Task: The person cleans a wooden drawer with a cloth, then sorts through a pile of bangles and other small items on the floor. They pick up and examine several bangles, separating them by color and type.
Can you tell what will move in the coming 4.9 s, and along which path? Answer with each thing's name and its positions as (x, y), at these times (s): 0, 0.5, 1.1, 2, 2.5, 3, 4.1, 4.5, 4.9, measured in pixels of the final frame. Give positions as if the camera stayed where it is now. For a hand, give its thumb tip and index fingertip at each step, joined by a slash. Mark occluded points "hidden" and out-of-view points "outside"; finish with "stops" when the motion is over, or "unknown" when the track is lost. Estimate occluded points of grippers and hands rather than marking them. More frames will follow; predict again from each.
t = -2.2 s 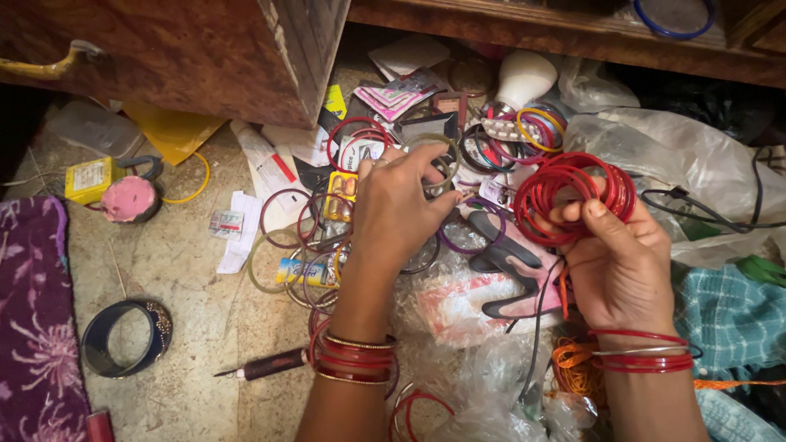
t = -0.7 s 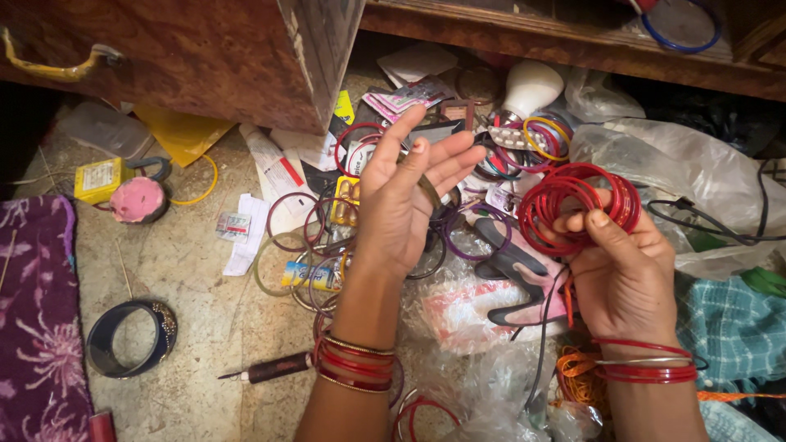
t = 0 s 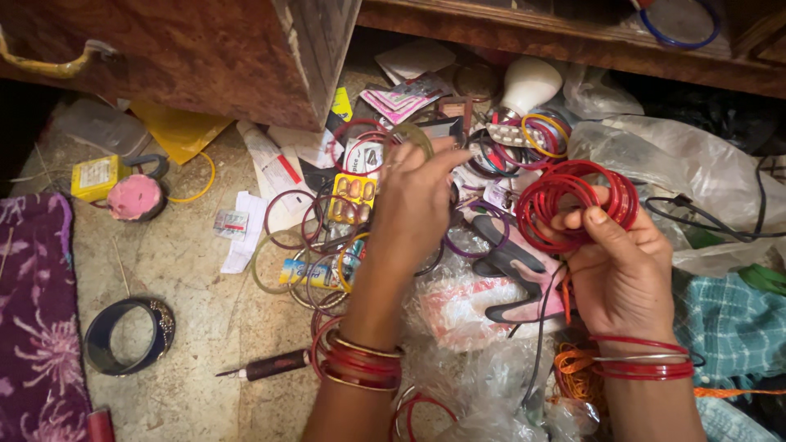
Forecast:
bunch of red bangles: (575, 205) (575, 206) (575, 205) (577, 204) (584, 203) (573, 201) (582, 212) (579, 216) (564, 227)
purple bangle: (475, 228) (481, 226) (488, 223) (436, 151) (496, 211) (529, 226) (527, 224) (525, 224) (517, 234)
olive green bangle: hidden (448, 173) (448, 173) (433, 159) (500, 179) (534, 202) (532, 214) (530, 217) (523, 231)
left hand: (450, 172)/(466, 147) (480, 261)/(472, 228) (475, 271)/(473, 242) (462, 156)/(433, 99) (463, 159)/(494, 136) (523, 195)/(537, 161) (531, 211)/(532, 160) (532, 219)/(536, 159) (522, 241)/(553, 175)
right hand: (595, 213)/(592, 194) (594, 214)/(591, 195) (596, 213)/(595, 195) (596, 212)/(595, 194) (594, 211)/(592, 192) (563, 225)/(571, 177) (559, 243)/(557, 204) (555, 248)/(552, 213) (547, 266)/(539, 228)

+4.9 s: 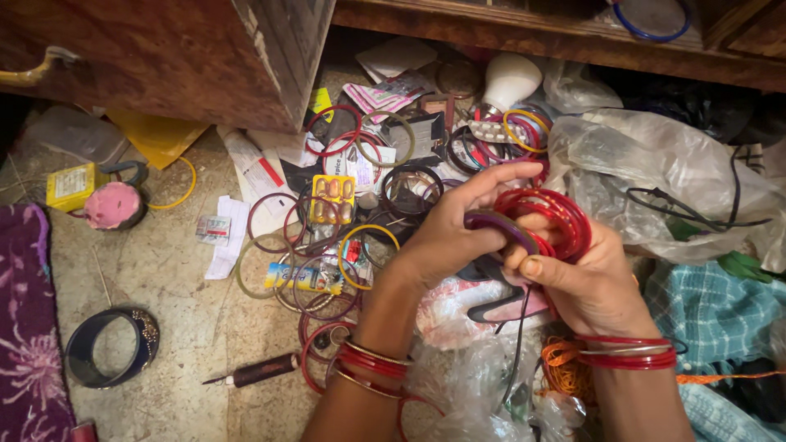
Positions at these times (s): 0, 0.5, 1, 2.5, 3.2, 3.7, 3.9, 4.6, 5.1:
bunch of red bangles: (545, 223) (517, 212) (540, 217) (555, 217) (541, 220) stops
olive green bangle: (384, 139) (384, 139) (384, 139) hidden (523, 204) stops
purple bangle: (500, 232) (494, 226) (532, 222) hidden hidden hidden hidden hidden hidden
black packet with white label: (419, 136) (419, 136) (419, 136) (419, 136) (419, 136) (417, 130) (421, 131) (398, 129) (462, 181)
yellow blister pack of capsules: (332, 200) (332, 200) (332, 200) (332, 200) (332, 200) (318, 207) stops
left hand: (505, 238)/(533, 172) (493, 216)/(502, 174) (510, 200)/(488, 150) (559, 218)/(554, 197) (451, 175)/(420, 128) (435, 160)/(414, 122) (448, 172)/(410, 115) (368, 124)/(384, 121) (439, 148)/(441, 146)
right hand: (529, 262)/(521, 225) (507, 249)/(537, 191) (569, 230)/(574, 173) (610, 213)/(571, 167) (614, 213)/(572, 173) (613, 213)/(575, 175) (611, 213)/(572, 176) (616, 212)/(578, 173) (609, 213)/(574, 176)

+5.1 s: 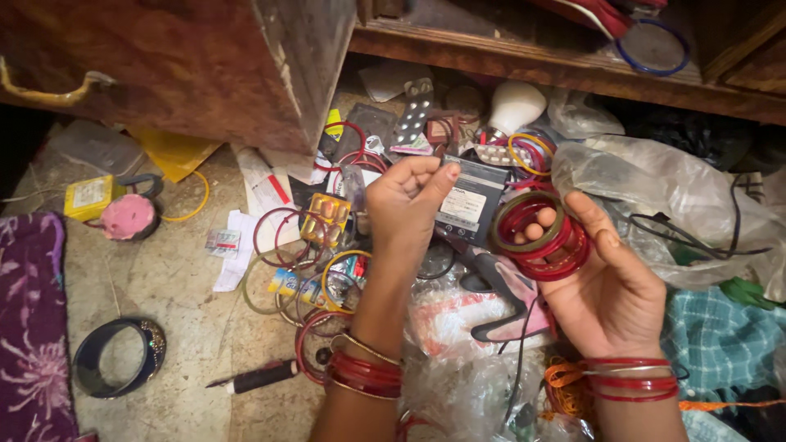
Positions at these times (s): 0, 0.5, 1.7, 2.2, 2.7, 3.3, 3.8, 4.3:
bunch of red bangles: (543, 237) (548, 244) (543, 243) (539, 243) (532, 259) (548, 242) (548, 256) (574, 252)
olive green bangle: (528, 222) (529, 233) (530, 245) (524, 244) (515, 267) (511, 268) hidden hidden
purple bangle: hidden hidden (532, 250) (525, 249) (518, 267) hidden hidden hidden
black packet with white label: (467, 199) (499, 212) (491, 201) (516, 204) (531, 232) (524, 221) (512, 210) (579, 184)
left hand: (445, 167)/(447, 164) (473, 178)/(478, 170) (489, 201)/(485, 181) (502, 215)/(494, 198) (508, 219)/(509, 198) (494, 211)/(500, 182) (487, 210)/(488, 166) (567, 221)/(576, 187)
right hand: (607, 234)/(574, 198) (570, 247)/(561, 203) (566, 246)/(563, 208) (547, 245)/(548, 204) (538, 246)/(541, 225) (541, 253)/(545, 239) (537, 243)/(543, 220) (551, 246)/(553, 229)

